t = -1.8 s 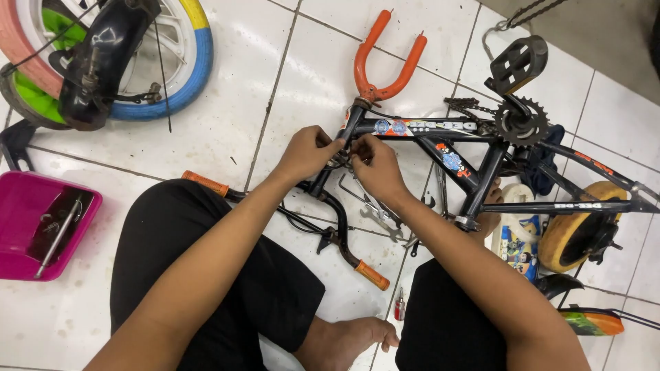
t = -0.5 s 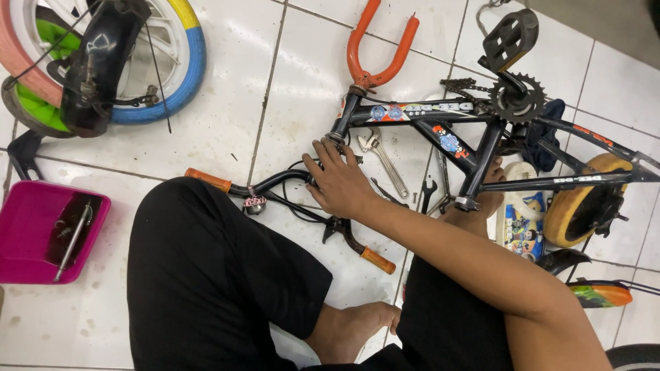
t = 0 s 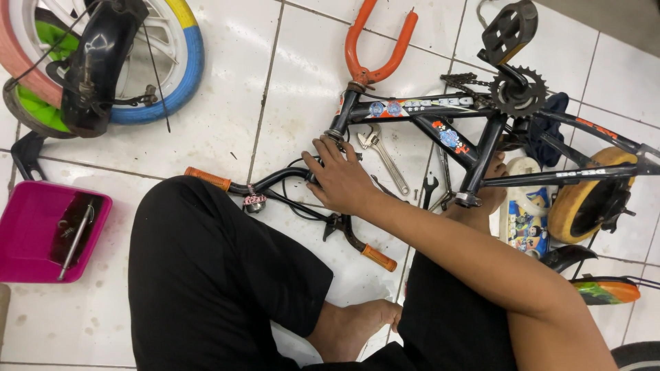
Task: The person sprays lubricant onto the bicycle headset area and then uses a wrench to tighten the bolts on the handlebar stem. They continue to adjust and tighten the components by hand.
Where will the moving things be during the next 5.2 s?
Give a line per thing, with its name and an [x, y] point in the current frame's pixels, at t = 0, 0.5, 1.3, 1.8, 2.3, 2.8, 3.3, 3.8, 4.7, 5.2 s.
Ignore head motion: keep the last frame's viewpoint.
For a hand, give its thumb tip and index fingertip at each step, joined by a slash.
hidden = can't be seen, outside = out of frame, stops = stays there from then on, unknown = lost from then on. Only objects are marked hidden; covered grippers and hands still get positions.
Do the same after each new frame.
blue lubricant spray can with red cap and straw: hidden hidden [356, 145] [375, 160] [375, 164] [375, 161] [404, 145] [400, 150] [403, 159] [433, 202]
right hand: [308, 184]/[305, 157] [311, 181]/[308, 156] [339, 162]/[354, 120] [361, 179]/[372, 134] [362, 180]/[370, 131] [356, 180]/[370, 135] [387, 151]/[413, 118] [382, 158]/[405, 123] [385, 164]/[408, 126] [410, 211]/[439, 167]

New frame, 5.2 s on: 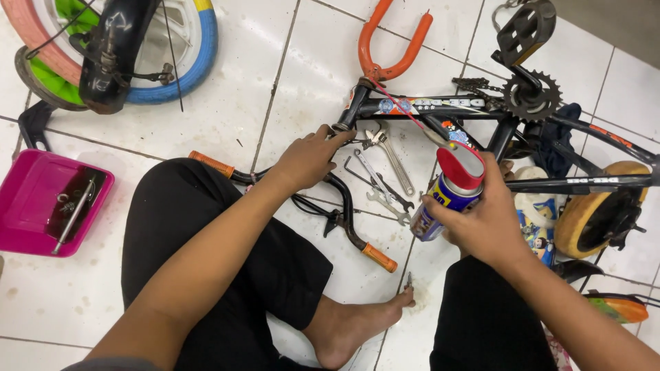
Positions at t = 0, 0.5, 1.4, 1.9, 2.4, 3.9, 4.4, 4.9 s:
blue lubricant spray can with red cap and straw: [449, 196] [422, 207] [437, 208] [431, 215] [421, 215] [416, 206] stops
left hand: [332, 166]/[348, 135] [331, 167]/[349, 138] [341, 150]/[344, 140] [338, 158]/[346, 133] [330, 168]/[346, 132] [345, 120]/[332, 126] [346, 127]/[339, 139] [349, 123]/[337, 127]
right hand: [424, 203]/[457, 161] [402, 214]/[426, 179] [419, 200]/[432, 180] [439, 170]/[422, 188] [427, 176]/[414, 193] [423, 167]/[406, 187] [418, 170]/[403, 191] [422, 163]/[405, 185]

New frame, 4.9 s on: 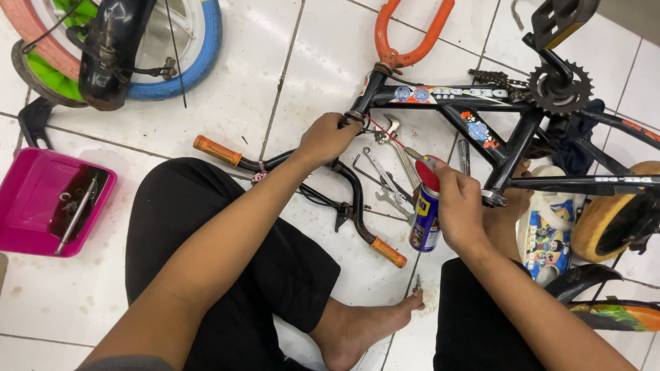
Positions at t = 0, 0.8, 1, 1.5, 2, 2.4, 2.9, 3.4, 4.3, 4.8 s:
blue lubricant spray can with red cap and straw: [426, 209] [425, 205] [424, 206] [423, 207] [421, 208] [420, 207] [413, 211] [394, 212] [386, 224] [387, 227]
left hand: [359, 121]/[346, 125] [351, 109]/[346, 114] [350, 109]/[345, 118] [355, 113]/[349, 122] [346, 123]/[345, 132] [348, 124]/[344, 128] [388, 203]/[377, 189] [412, 240]/[402, 205] [411, 247]/[415, 210] [405, 249]/[415, 214]
right hand: [437, 164]/[418, 187] [431, 163]/[415, 183] [429, 164]/[412, 183] [427, 165]/[410, 185] [426, 169]/[413, 190] [425, 173]/[418, 188] [418, 174]/[414, 194] [406, 177]/[390, 197] [374, 183]/[361, 197] [376, 187]/[366, 192]

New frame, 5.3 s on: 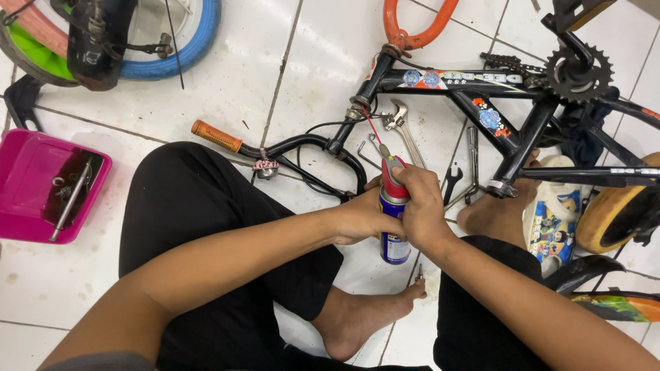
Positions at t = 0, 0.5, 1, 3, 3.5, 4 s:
right hand: [386, 178]/[376, 180] [383, 177]/[372, 180] [384, 175]/[373, 182] [382, 178]/[379, 163] [382, 177]/[379, 156] [378, 178]/[373, 156]

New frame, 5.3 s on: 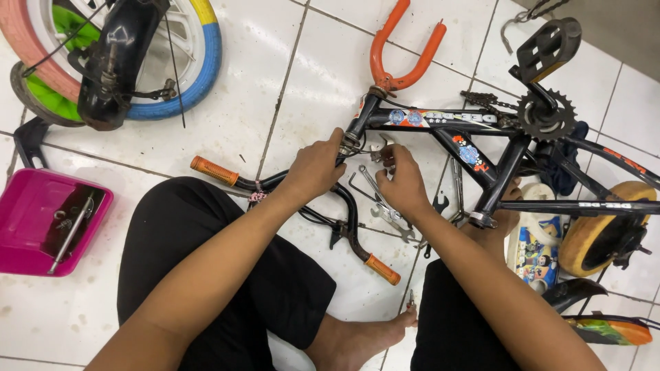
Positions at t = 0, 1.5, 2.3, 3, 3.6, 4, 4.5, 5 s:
left hand: [342, 168]/[340, 145] [352, 144]/[338, 147] [352, 148]/[336, 148] [352, 151]/[337, 150] [348, 152]/[335, 149] [349, 153]/[335, 148] [347, 154]/[338, 160] [347, 155]/[335, 160]
right hand: [383, 172]/[381, 154] [358, 145]/[360, 150] [360, 136]/[366, 136] [355, 138]/[368, 136] [348, 138]/[356, 127] [347, 138]/[353, 129] [345, 142]/[349, 134] [348, 142]/[358, 131]

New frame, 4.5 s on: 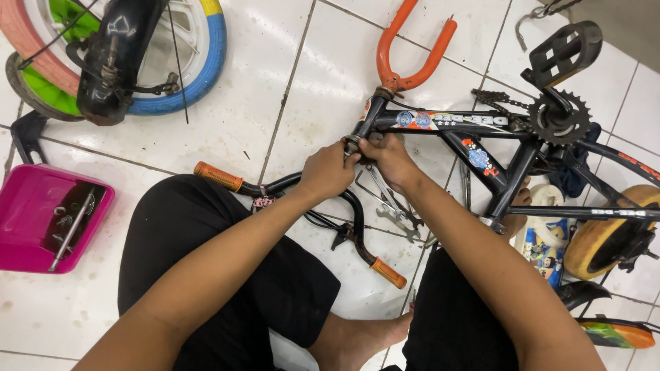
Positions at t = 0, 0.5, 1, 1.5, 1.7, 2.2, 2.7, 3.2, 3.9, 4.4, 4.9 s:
left hand: [357, 153]/[347, 159] [356, 154]/[344, 158] [357, 155]/[343, 157] [361, 156]/[345, 163] [370, 143]/[341, 143] [367, 134]/[349, 151] [372, 142]/[353, 142] [366, 139]/[355, 140] [370, 141]/[356, 145] [369, 154]/[357, 145] [367, 161]/[349, 147]
right hand: [354, 139]/[357, 131] [357, 140]/[367, 128] [350, 136]/[348, 145] [360, 135]/[373, 131] [384, 143]/[387, 131] [396, 135]/[403, 98] [391, 134]/[400, 99] [387, 136]/[397, 99] [387, 136]/[397, 99] [384, 146]/[392, 120] [374, 163]/[367, 163]

